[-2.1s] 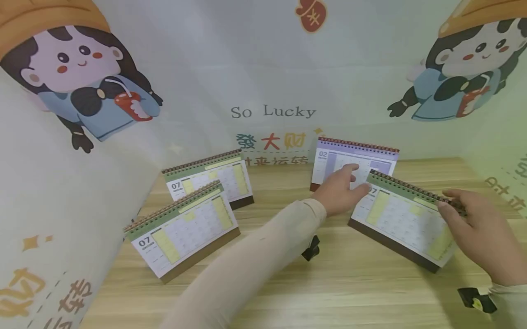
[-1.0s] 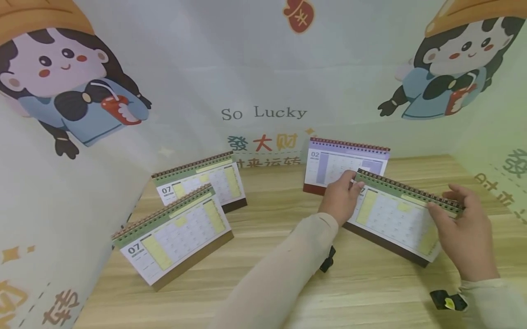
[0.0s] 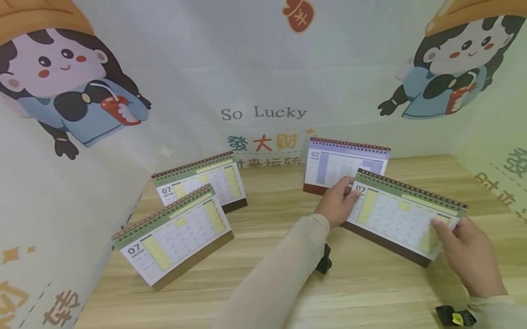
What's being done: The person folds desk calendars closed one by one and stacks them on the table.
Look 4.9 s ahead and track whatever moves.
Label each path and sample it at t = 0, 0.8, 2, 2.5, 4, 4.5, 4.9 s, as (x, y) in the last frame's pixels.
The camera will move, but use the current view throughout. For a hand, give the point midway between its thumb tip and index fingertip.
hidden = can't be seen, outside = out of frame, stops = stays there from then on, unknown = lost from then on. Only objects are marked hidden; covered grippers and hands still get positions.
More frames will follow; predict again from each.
left hand: (347, 186) (346, 189) (344, 199) (345, 201) stops
right hand: (419, 216) (416, 213) (411, 202) (410, 198) (410, 199) (410, 195) (410, 193)

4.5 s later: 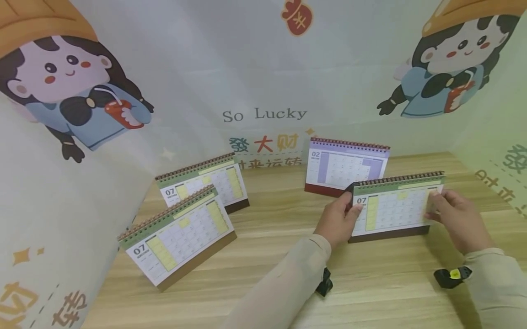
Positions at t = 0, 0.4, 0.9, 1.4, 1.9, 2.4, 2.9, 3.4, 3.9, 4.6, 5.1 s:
left hand: (348, 202) (350, 202) (350, 205) (351, 212) (355, 215) (357, 216) (356, 216) (350, 218) (345, 219) (359, 206) (353, 191)
right hand: (410, 193) (410, 191) (409, 193) (407, 191) (406, 190) (401, 185) stops

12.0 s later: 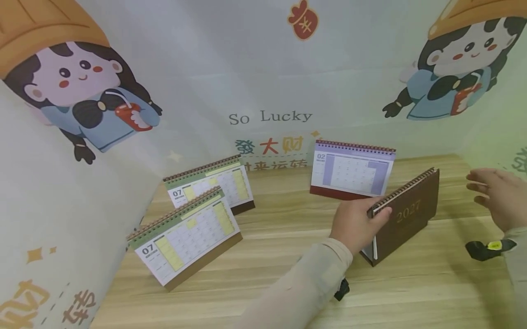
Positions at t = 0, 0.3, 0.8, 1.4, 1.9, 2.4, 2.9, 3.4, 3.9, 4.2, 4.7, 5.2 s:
dark brown 2027 desk calendar with green and yellow pages: (403, 218) (403, 217) (400, 219) (400, 217) (400, 217) (401, 217) (402, 209) (398, 216) (400, 219) (400, 218) (405, 197) (389, 192)
left hand: (374, 200) (374, 200) (373, 200) (370, 212) (368, 222) (367, 219) (366, 217) (367, 218) (365, 221) (365, 218) (360, 213) (344, 201)
right hand: (444, 168) (416, 157) (402, 170) (398, 185) (397, 190) (400, 190) (401, 184) (398, 189) (400, 190) (400, 189) (410, 171) (404, 170)

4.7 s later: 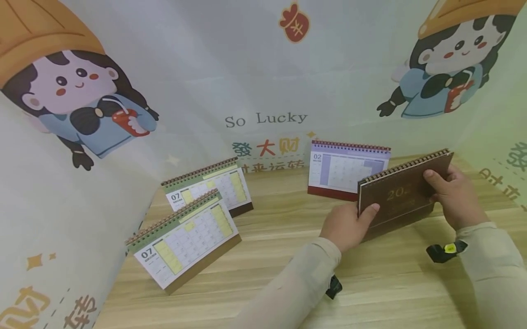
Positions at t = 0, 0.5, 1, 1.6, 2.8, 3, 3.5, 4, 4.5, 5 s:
dark brown 2027 desk calendar with green and yellow pages: (401, 195) (385, 190) (353, 192) (325, 207) (305, 245) (305, 249) (305, 255) stops
left hand: (356, 212) (341, 200) (313, 189) (279, 200) (262, 221) (260, 225) (260, 225) (277, 218) stops
right hand: (405, 169) (398, 168) (375, 177) (347, 188) (319, 215) (318, 220) (319, 221) (297, 215) (295, 218) unknown

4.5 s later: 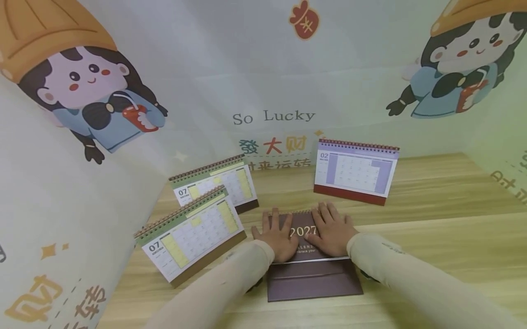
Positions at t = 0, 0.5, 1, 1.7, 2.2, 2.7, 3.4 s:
left hand: (285, 219) (285, 218) (285, 219) (285, 218) (286, 218) (267, 225) (262, 221)

